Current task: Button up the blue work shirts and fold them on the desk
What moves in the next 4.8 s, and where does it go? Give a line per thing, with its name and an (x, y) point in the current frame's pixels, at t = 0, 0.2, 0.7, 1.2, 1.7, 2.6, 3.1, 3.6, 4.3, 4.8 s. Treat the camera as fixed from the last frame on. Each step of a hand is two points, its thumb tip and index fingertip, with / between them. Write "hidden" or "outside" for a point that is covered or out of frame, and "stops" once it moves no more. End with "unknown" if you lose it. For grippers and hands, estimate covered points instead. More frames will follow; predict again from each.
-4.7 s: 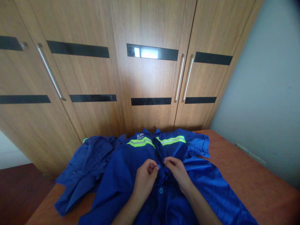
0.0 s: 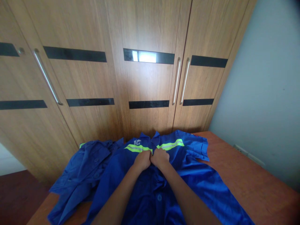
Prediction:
blue work shirt with reflective stripe: (157, 185) (157, 186) (159, 184) (159, 189) (159, 191) (159, 191) (159, 192) (159, 192) (164, 191) (165, 191)
left hand: (153, 158)/(152, 156) (149, 159)/(151, 158) (151, 146)/(150, 147) (156, 162)/(158, 162) (155, 163)/(158, 162) (155, 164)/(159, 163) (155, 162)/(156, 164) (157, 168)/(159, 166) (159, 176)/(165, 176) (161, 174)/(168, 170)
right hand: (151, 154)/(155, 153) (154, 158)/(154, 155) (166, 144)/(164, 142) (164, 156)/(162, 154) (160, 160)/(158, 157) (159, 162)/(158, 162) (160, 163)/(159, 165) (160, 163)/(161, 167) (167, 144)/(166, 143) (163, 152)/(161, 155)

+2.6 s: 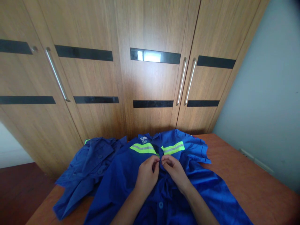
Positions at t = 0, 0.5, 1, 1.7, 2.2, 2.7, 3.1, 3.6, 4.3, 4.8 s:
left hand: (158, 163)/(161, 162) (157, 161)/(158, 163) (159, 167)/(162, 166) (161, 176)/(167, 176) (163, 173)/(171, 170) (153, 155)/(157, 154) (161, 150)/(159, 147) (156, 146)/(154, 147) (157, 153)/(157, 154) (156, 155)/(158, 155)
right hand: (161, 162)/(161, 161) (162, 163)/(161, 165) (163, 162)/(164, 166) (170, 144)/(168, 143) (166, 152)/(163, 155) (169, 156)/(165, 148) (168, 156)/(163, 151) (167, 149)/(164, 146) (162, 156)/(159, 152) (161, 162)/(159, 153)

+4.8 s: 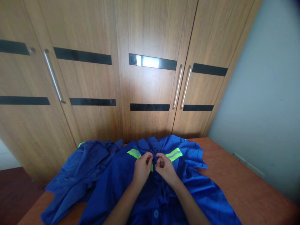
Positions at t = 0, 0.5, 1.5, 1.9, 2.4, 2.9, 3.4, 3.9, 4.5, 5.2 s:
blue work shirt with reflective stripe: (156, 194) (156, 194) (157, 194) (157, 194) (158, 194) (158, 190) (158, 190) (163, 174) (161, 189) (173, 188)
left hand: (152, 158)/(154, 159) (154, 156)/(153, 156) (155, 159)/(157, 159) (156, 163)/(158, 163) (153, 162)/(157, 163) (150, 140)/(145, 137) (143, 139)/(143, 138) (151, 111)/(150, 104) (129, 170)/(132, 160) (124, 193)/(127, 181)
right hand: (156, 166)/(155, 157) (154, 167)/(153, 154) (159, 155)/(158, 159) (162, 155)/(162, 162) (159, 144)/(160, 143) (172, 143)/(170, 139) (174, 145)/(170, 141) (177, 111)/(176, 106) (185, 174)/(180, 162) (190, 169)/(187, 163)

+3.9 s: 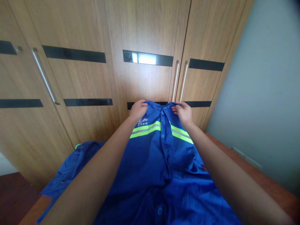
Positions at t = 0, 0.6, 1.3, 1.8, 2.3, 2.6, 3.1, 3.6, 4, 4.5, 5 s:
blue work shirt with reflective stripe: (163, 172) (161, 187) (173, 185) (171, 186) (172, 184) (171, 184) (166, 185) (162, 185) (159, 184) (157, 188) (159, 189)
left hand: (148, 109)/(147, 102) (128, 170)/(131, 160) (123, 193)/(127, 180) (120, 176)/(128, 176) unknown
right hand: (175, 108)/(174, 103) (185, 171)/(180, 159) (189, 166)/(186, 159) (176, 178)/(178, 165) (179, 184)/(178, 172) (179, 185)/(177, 172) (170, 194)/(167, 175) (168, 182)/(165, 168) (157, 156)/(154, 154) (155, 173)/(150, 166) outside/(161, 201)

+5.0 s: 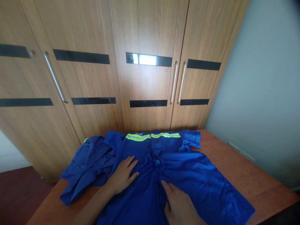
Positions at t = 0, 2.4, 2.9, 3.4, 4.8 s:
blue work shirt with reflective stripe: (159, 175) (163, 183) (162, 179) (163, 176) (160, 176)
right hand: (171, 207)/(160, 184) (232, 181)/(227, 183) (189, 141)/(187, 144) (198, 136)/(198, 136) (199, 136)/(199, 139)

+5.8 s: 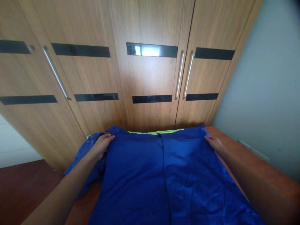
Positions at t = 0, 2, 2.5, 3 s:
blue work shirt with reflective stripe: (164, 174) hidden hidden (166, 167)

